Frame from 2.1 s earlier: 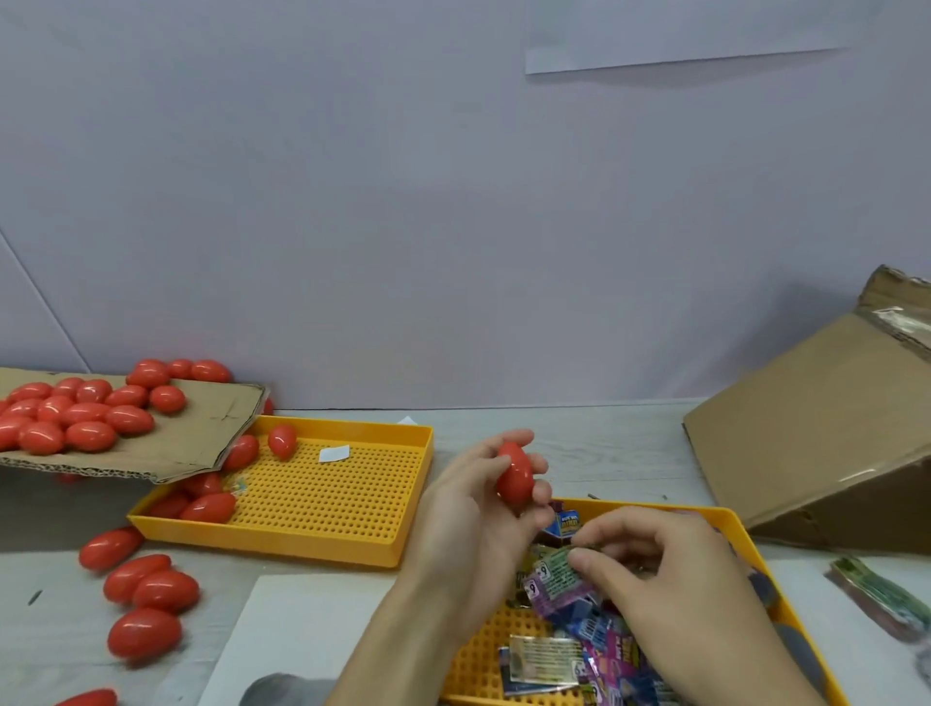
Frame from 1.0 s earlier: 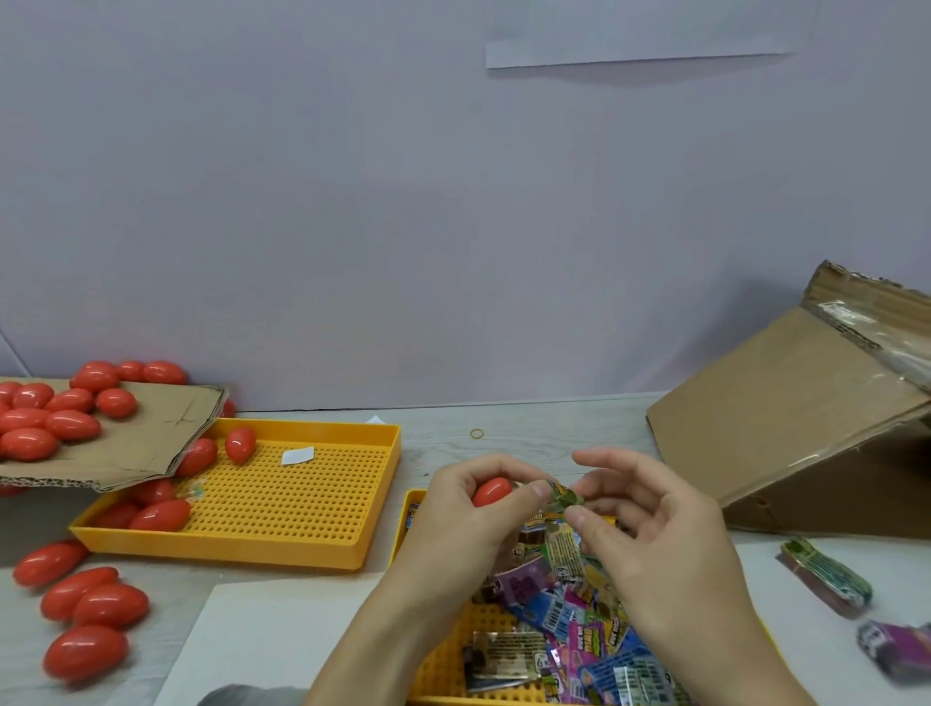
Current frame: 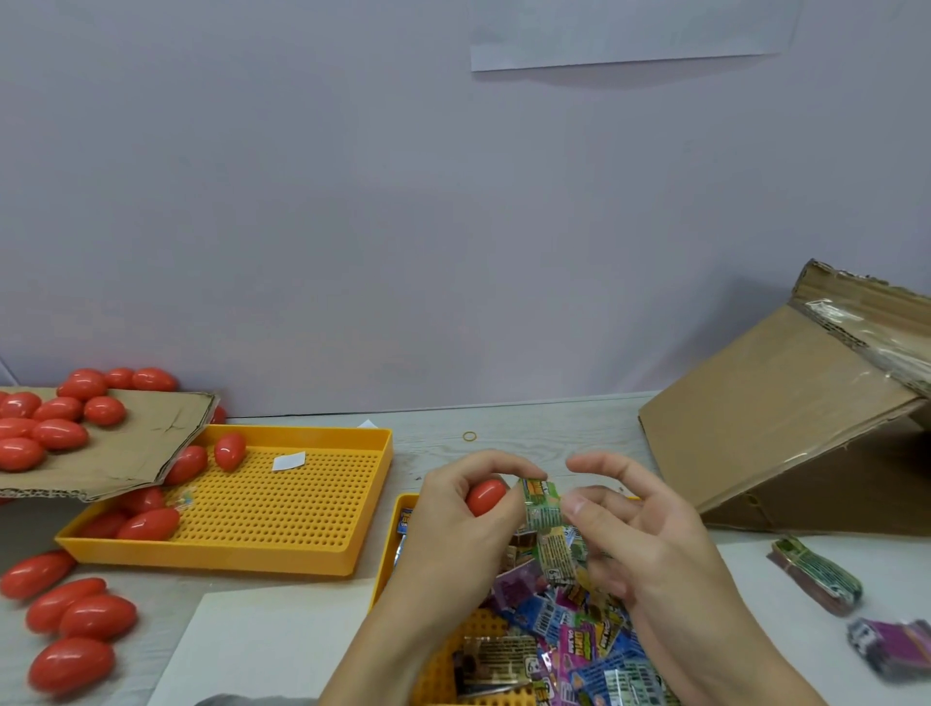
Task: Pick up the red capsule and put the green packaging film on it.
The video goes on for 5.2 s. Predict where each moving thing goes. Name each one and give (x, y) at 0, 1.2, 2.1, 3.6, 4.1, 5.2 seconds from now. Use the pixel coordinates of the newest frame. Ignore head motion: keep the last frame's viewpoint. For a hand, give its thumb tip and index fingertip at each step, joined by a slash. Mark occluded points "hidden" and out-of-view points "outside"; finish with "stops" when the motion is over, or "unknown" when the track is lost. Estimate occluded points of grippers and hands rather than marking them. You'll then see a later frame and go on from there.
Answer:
red capsule: (487, 496) (542, 486) (526, 487) (534, 483) (539, 495) (551, 510)
green packaging film: (540, 504) (590, 479) (549, 480) (560, 479) (561, 485) (566, 508)
left hand: (520, 486)/(551, 476) (538, 486)/(544, 455) (556, 485)/(563, 486) (562, 480)/(561, 484) (573, 486)/(577, 485) (586, 531)/(576, 486)
right hand: (554, 498)/(554, 463) (596, 471)/(595, 480) (563, 493)/(557, 489) (528, 519)/(545, 463) (527, 524)/(542, 486) (563, 483)/(566, 490)

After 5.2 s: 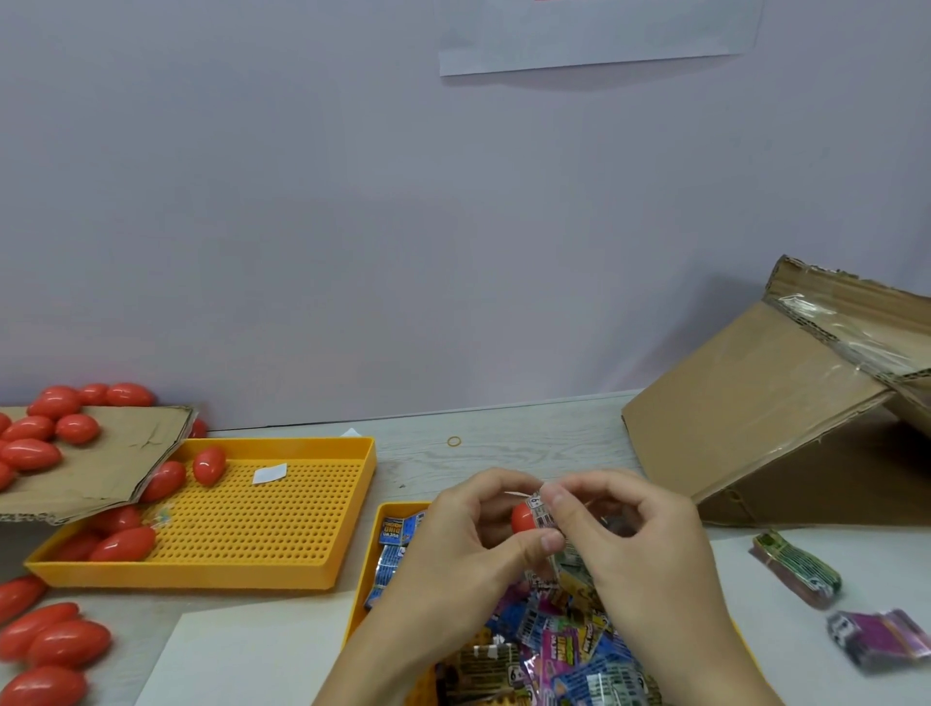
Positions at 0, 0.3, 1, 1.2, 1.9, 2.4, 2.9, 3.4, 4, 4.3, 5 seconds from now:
red capsule: (529, 515) (531, 509) (532, 499) (527, 506) (531, 509) (548, 523) (545, 519) (525, 495) (519, 505) (523, 505) (534, 495)
green packaging film: (544, 512) (552, 509) (543, 487) (537, 490) (557, 503) (563, 514) (559, 512) (539, 481) (527, 494) (528, 497) (537, 493)
left hand: (565, 535)/(555, 489) (563, 527)/(561, 488) (525, 467)/(553, 492) (514, 472)/(552, 503) (545, 496)/(553, 487) (558, 512)/(557, 498) (563, 517)/(562, 493) (540, 493)/(541, 472) (559, 489)/(562, 514) (556, 499)/(547, 538) (539, 468)/(564, 492)
right hand: (541, 487)/(544, 494) (555, 479)/(556, 501) (508, 521)/(537, 469) (541, 503)/(542, 466) (558, 479)/(566, 441) (559, 487)/(575, 446) (553, 490)/(573, 460) (518, 537)/(531, 452) (515, 551)/(522, 455) (515, 546)/(528, 460) (513, 529)/(528, 462)

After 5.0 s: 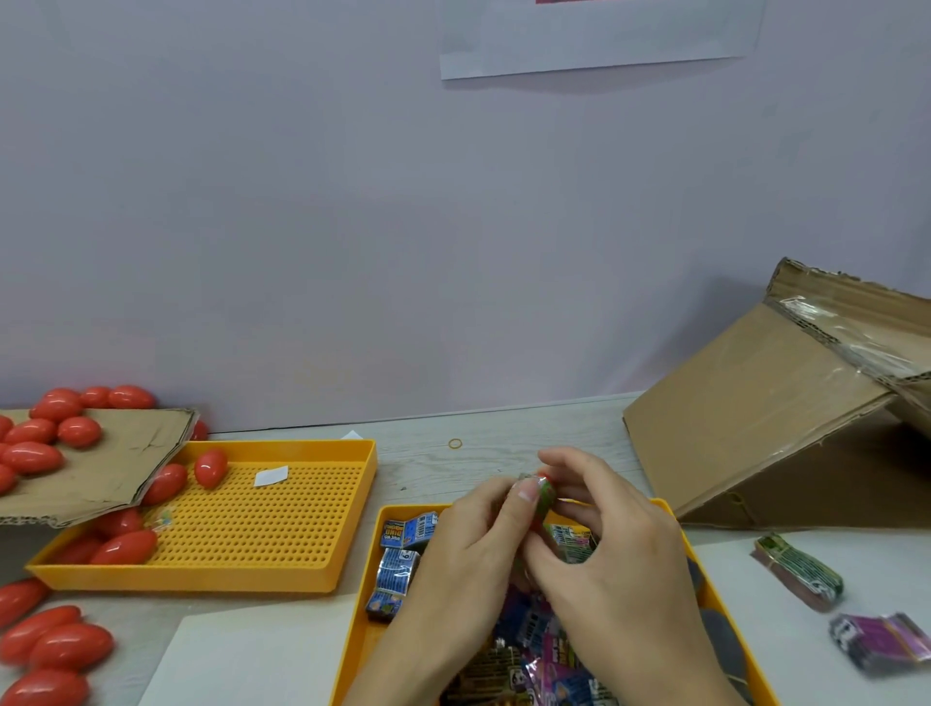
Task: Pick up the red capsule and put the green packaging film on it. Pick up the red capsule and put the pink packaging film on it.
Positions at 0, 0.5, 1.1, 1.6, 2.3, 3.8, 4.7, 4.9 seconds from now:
red capsule: (535, 498) (540, 495) (538, 494) outside hidden hidden hidden hidden
green packaging film: (538, 496) (540, 498) (538, 488) outside hidden hidden hidden hidden
red capsule: (209, 469) (209, 469) (209, 469) (209, 469) hidden (425, 505) (457, 512) (448, 507)
pink packaging film: (502, 593) (502, 593) (502, 593) (502, 593) (502, 593) (500, 567) (516, 500) (508, 503)
left hand: (540, 471)/(565, 495) (531, 466)/(576, 480) (530, 465)/(542, 494) (461, 455)/(492, 475) (246, 461)/(231, 452) (420, 458)/(456, 506) (515, 487)/(516, 514) (498, 487)/(505, 508)
right hand: (514, 533)/(529, 465) (513, 526)/(530, 443) (505, 536)/(521, 482) (680, 301)/(658, 359) (497, 527)/(477, 531) (482, 563)/(486, 562) (519, 480)/(504, 487) (512, 490)/(500, 505)

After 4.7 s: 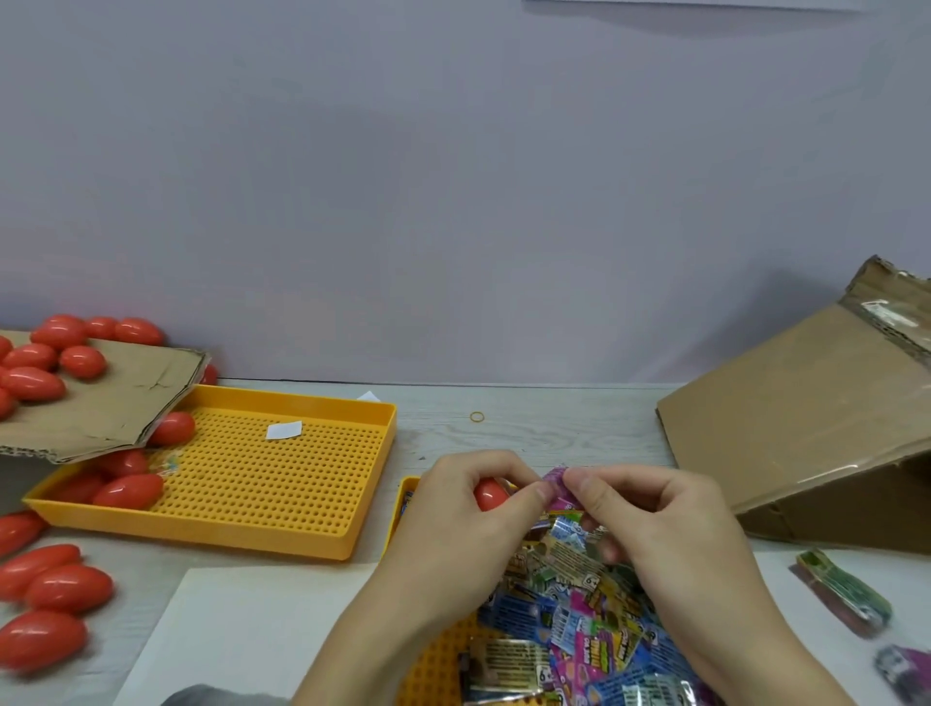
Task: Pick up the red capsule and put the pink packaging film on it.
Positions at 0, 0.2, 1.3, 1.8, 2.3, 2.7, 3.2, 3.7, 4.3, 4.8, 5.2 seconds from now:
red capsule: (492, 495) (482, 488) (475, 499) (498, 482) (529, 463) (545, 478) (572, 501) (573, 482) (572, 490) (550, 460) (554, 457)
pink packaging film: (559, 489) (548, 491) (527, 456) (600, 443) (594, 444) (565, 457) (578, 488) (592, 478) (586, 485) (565, 452) (567, 450)
left hand: (560, 476)/(559, 505) (540, 473)/(547, 497) (536, 457)/(509, 480) (508, 456)/(504, 464) (519, 447)/(542, 436) (537, 448)/(558, 456) (571, 474)/(595, 474) (573, 489)/(589, 457) (583, 503)/(591, 451) (561, 474)/(579, 435) (573, 456)/(583, 429)
right hand: (578, 472)/(551, 475) (565, 481)/(542, 493) (556, 484)/(548, 448) (599, 444)/(588, 457) (598, 451)/(590, 458) (573, 473)/(569, 470) (581, 458)/(567, 468) (609, 447)/(576, 451) (602, 461)/(574, 454) (530, 498)/(547, 431) (535, 492)/(553, 432)

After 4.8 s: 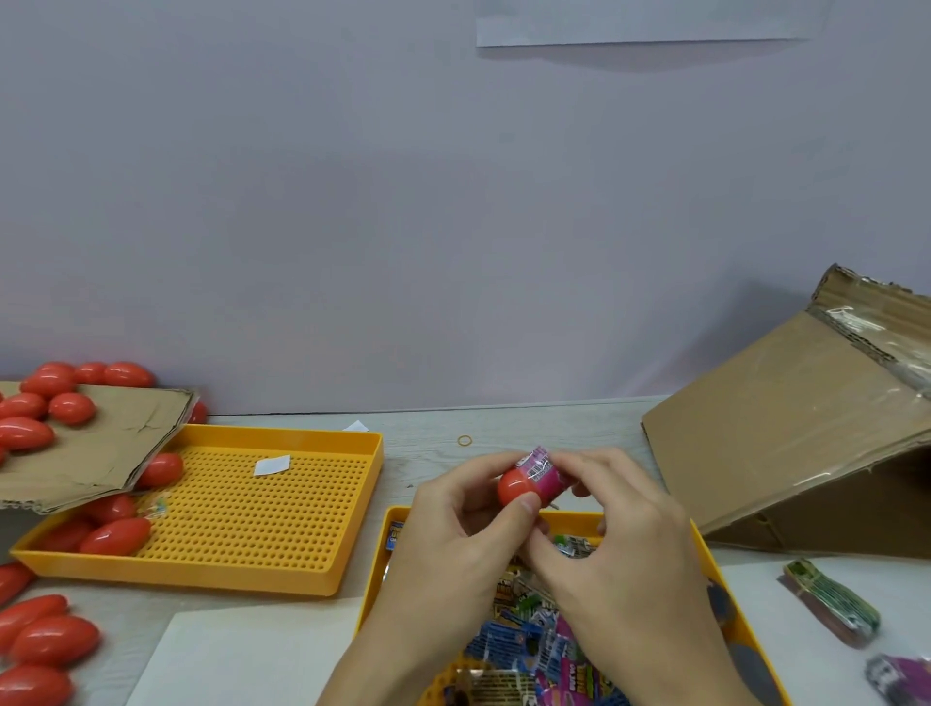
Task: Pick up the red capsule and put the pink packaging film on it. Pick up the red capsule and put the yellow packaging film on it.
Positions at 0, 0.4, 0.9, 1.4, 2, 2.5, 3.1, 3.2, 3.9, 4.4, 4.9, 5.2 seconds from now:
red capsule: (521, 485) (523, 483) (516, 494) (532, 490) (521, 487) (538, 476) (519, 460) (515, 463) outside hidden hidden hidden
pink packaging film: (541, 475) (542, 473) (527, 486) (535, 490) (522, 481) (533, 478) (524, 467) (514, 469) outside hidden hidden hidden
left hand: (537, 497)/(551, 457) (545, 479)/(555, 451) (552, 488)/(566, 497) (530, 468)/(560, 463) (555, 486)/(547, 445) (519, 455)/(567, 468) (521, 472)/(510, 468) (524, 470)/(512, 470) (391, 415)/(407, 439) unknown
right hand: (508, 522)/(523, 454) (513, 517)/(528, 455) (509, 541)/(515, 468) (505, 531)/(512, 460) (504, 535)/(517, 459) (516, 502)/(531, 439) (538, 485)/(544, 434) (514, 497)/(513, 452) (718, 304)/(709, 347) unknown

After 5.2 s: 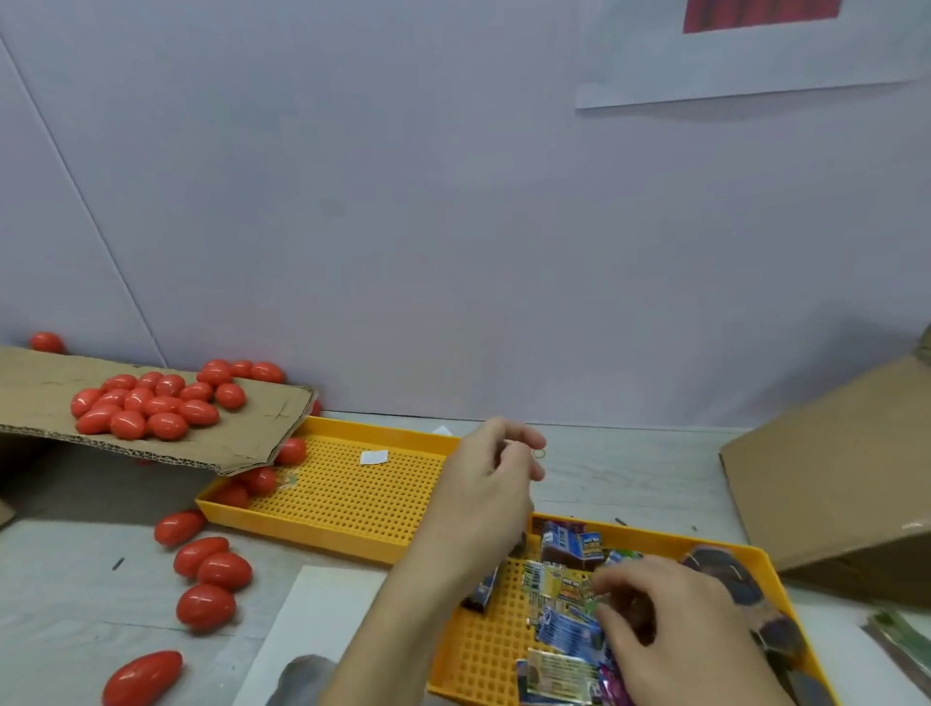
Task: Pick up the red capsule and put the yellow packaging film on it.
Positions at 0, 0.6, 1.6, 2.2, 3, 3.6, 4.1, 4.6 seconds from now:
red capsule: hidden (508, 509) (545, 525) (545, 533) (558, 539) (561, 544) (555, 530) (559, 533)
yellow packaging film: (560, 675) (551, 682) (599, 578) (627, 538) (616, 547) (615, 532) (601, 527) (610, 526)
left hand: (514, 443)/(550, 445) (519, 501)/(544, 481) (613, 532)/(596, 553) (618, 555)/(609, 546) (633, 591)/(598, 559) (609, 537)/(622, 571) (590, 519)/(609, 531) (598, 522)/(609, 539)
right hand: (573, 611)/(572, 603) (528, 691)/(542, 683) (610, 585)/(612, 538) (628, 543)/(642, 519) (628, 548)/(634, 528) (605, 548)/(608, 515) (591, 566)/(602, 527) (612, 520)/(597, 544)

